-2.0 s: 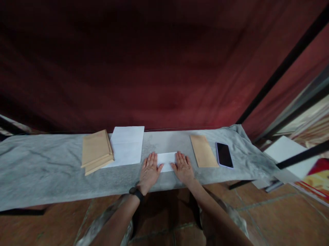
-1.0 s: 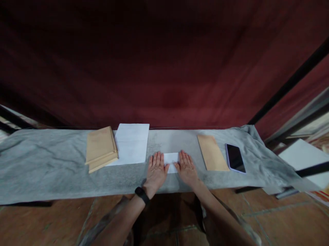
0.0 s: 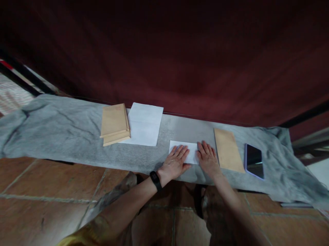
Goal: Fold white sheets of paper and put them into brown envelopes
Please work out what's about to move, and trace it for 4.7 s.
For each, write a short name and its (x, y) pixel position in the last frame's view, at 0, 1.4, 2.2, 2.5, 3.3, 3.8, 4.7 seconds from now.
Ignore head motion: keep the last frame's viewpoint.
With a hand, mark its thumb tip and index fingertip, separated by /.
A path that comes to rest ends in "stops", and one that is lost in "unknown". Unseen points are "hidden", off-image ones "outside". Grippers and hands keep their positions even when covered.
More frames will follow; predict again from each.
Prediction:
folded white paper: (184, 152) (183, 152) (186, 146) (183, 147) (183, 152) stops
left hand: (190, 166)/(189, 152) (185, 163)/(188, 155) (180, 144)/(180, 145) (174, 140)/(171, 134) (170, 149)/(176, 141) (181, 151)/(179, 142) (185, 158)/(177, 143)
right hand: (199, 153)/(199, 144) (193, 155)/(195, 145) (197, 152)/(192, 150) (193, 150)/(192, 154) (192, 151)/(189, 145) (183, 156)/(182, 145) (189, 157)/(190, 147)

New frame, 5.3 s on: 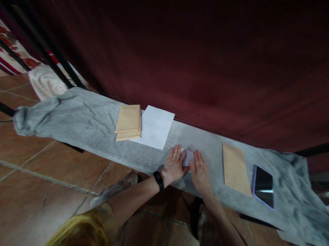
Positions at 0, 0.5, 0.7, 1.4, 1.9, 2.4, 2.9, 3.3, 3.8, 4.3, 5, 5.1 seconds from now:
folded white paper: (188, 159) (187, 159) (186, 159) (187, 160) (188, 159) (189, 161) (186, 159) (188, 160) (197, 148) (187, 161) stops
left hand: (189, 167)/(185, 151) (183, 162)/(182, 149) (184, 161)/(179, 147) (184, 159)/(177, 147) (197, 168)/(193, 155) (191, 163)/(182, 148) (181, 157)/(176, 146) (178, 151)/(183, 147) (185, 150)/(188, 153) (174, 164)/(179, 167) (185, 165)/(187, 155) (185, 166)/(187, 155)
right hand: (191, 164)/(195, 152) (188, 164)/(192, 154) (190, 164)/(195, 154) (194, 165)/(200, 156) (197, 167)/(200, 155) (195, 166)/(199, 156) (195, 165)/(200, 155) (198, 163)/(199, 154) (211, 158)/(205, 152) (203, 174)/(193, 170) (185, 166)/(187, 156) (185, 166)/(187, 156)

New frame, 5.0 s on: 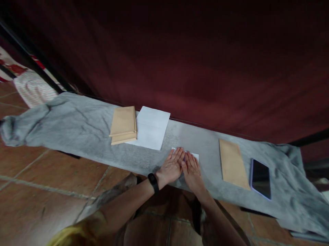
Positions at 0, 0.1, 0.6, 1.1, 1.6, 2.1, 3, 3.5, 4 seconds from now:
left hand: (183, 164)/(184, 154) (183, 165)/(184, 154) (183, 165)/(182, 152) (181, 166)/(175, 150) (182, 166)/(176, 150) (178, 164)/(174, 150) (177, 164)/(172, 150) (175, 162)/(172, 150) (187, 165)/(183, 150)
right hand: (183, 165)/(184, 155) (183, 165)/(184, 155) (186, 166)/(190, 154) (190, 167)/(196, 156) (191, 166)/(196, 154) (185, 168)/(188, 156) (197, 165)/(202, 155) (180, 163)/(181, 152) (184, 166)/(183, 153)

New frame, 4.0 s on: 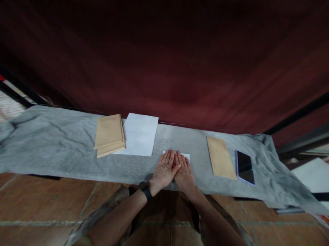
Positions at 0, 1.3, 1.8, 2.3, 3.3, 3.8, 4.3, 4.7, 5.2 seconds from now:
brown envelope: (109, 131) (109, 131) (106, 132) (106, 131) (144, 135) stops
left hand: (179, 167)/(175, 153) (175, 169)/(172, 157) (106, 140)/(98, 138) (105, 137)/(99, 137) (177, 160)/(178, 155) (179, 172)/(172, 156) (179, 172)/(172, 156) (176, 171)/(173, 155) (171, 171)/(168, 156)
right hand: (177, 168)/(174, 155) (183, 163)/(186, 151) (170, 170)/(170, 159) (170, 170)/(170, 159) (173, 169)/(172, 157) (181, 168)/(180, 157) (191, 165)/(195, 155) (178, 169)/(178, 158) (185, 168)/(187, 157)

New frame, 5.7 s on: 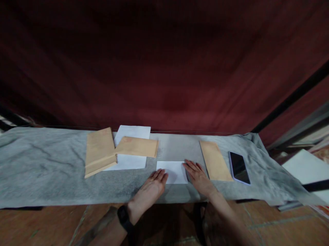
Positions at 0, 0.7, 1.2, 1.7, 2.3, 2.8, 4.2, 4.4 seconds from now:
folded white paper: (172, 172) (174, 173) (175, 173) (175, 172) (171, 173) (176, 178) stops
brown envelope: (136, 147) (136, 147) (136, 147) (136, 147) (136, 147) (133, 147) (162, 165) (161, 166)
left hand: (161, 184)/(168, 177) (162, 171)/(159, 155) (161, 171)/(165, 160) (173, 178)/(173, 165) (166, 172)/(163, 162) (145, 153)/(146, 146) (168, 176)/(175, 154) (169, 176)/(176, 155)
right hand: (193, 174)/(183, 165) (187, 169)/(184, 173) (188, 174)/(188, 177) (176, 174)/(174, 165) (179, 174)/(181, 163) unknown

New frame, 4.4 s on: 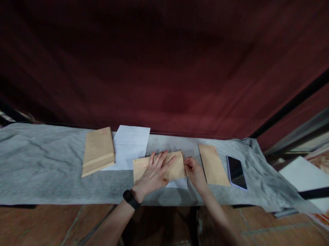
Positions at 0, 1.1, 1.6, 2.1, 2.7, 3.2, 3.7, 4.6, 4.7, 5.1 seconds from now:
folded white paper: (175, 183) (175, 183) (175, 183) (171, 176) (181, 168) (179, 159) hidden hidden hidden hidden
brown envelope: (159, 168) (161, 173) (155, 163) (143, 163) (140, 162) (142, 162) (148, 163) (161, 166) stops
left hand: (166, 178)/(175, 158) (167, 185)/(179, 165) (154, 176)/(158, 152) (139, 176)/(144, 151) (135, 176)/(140, 152) (139, 174)/(144, 151) (145, 175)/(150, 151) (157, 178)/(163, 153) stops

